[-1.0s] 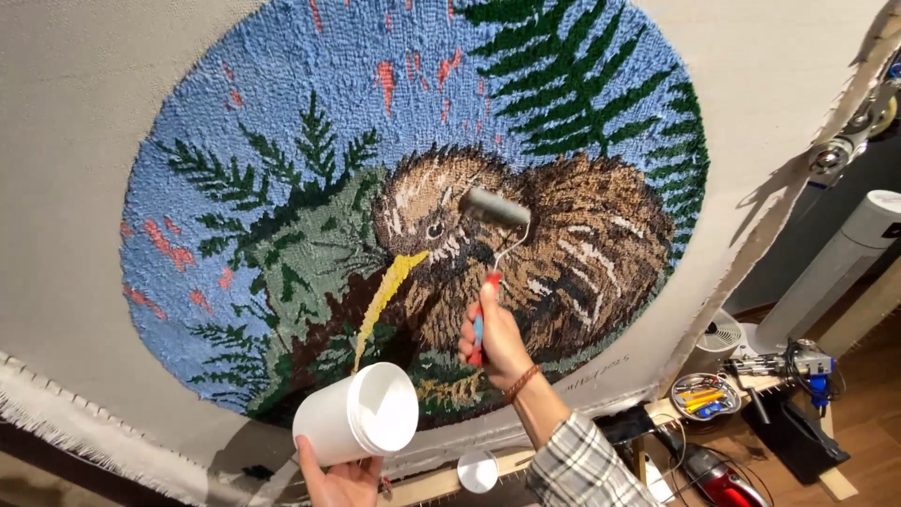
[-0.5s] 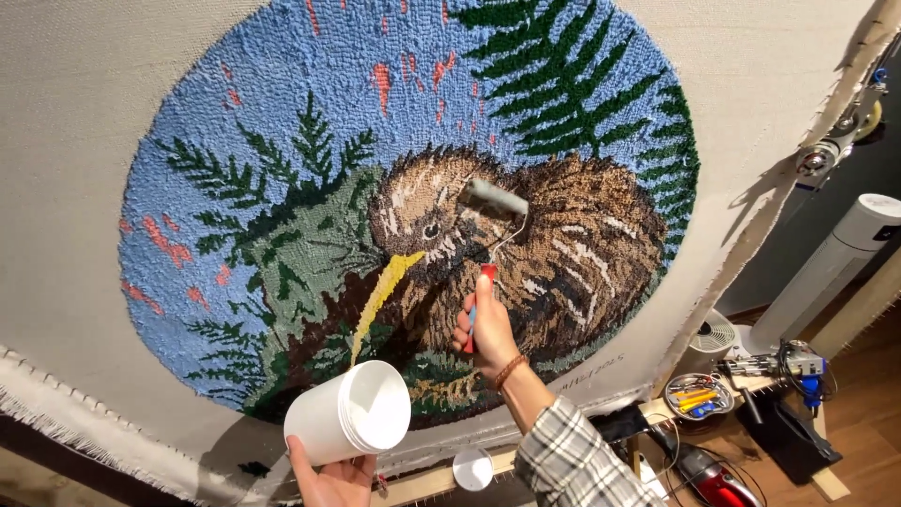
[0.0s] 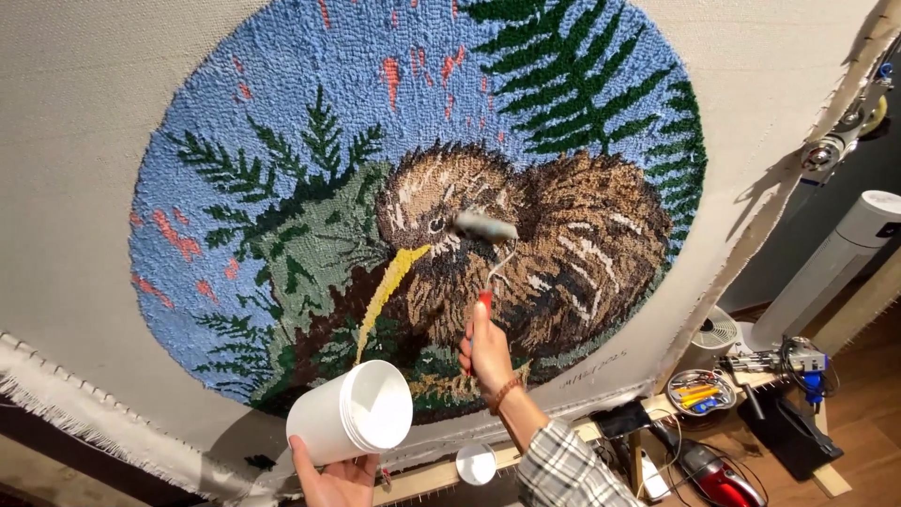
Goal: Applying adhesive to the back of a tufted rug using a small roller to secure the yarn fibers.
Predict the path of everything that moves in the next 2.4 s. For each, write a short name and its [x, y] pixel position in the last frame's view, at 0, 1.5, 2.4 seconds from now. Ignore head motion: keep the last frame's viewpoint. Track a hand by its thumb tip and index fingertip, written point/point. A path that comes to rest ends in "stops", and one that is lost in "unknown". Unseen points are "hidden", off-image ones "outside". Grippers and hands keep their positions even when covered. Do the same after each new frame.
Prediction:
small paint roller with red handle: [491, 273] [528, 234] [485, 202]
white plastic adhesive tub: [351, 413] [371, 412] [387, 401]
left hand: [291, 435]/[332, 434] [315, 434]/[352, 421] [333, 420]/[368, 409]
right hand: [478, 304]/[467, 337] [531, 273]/[534, 301] [514, 237]/[536, 239]

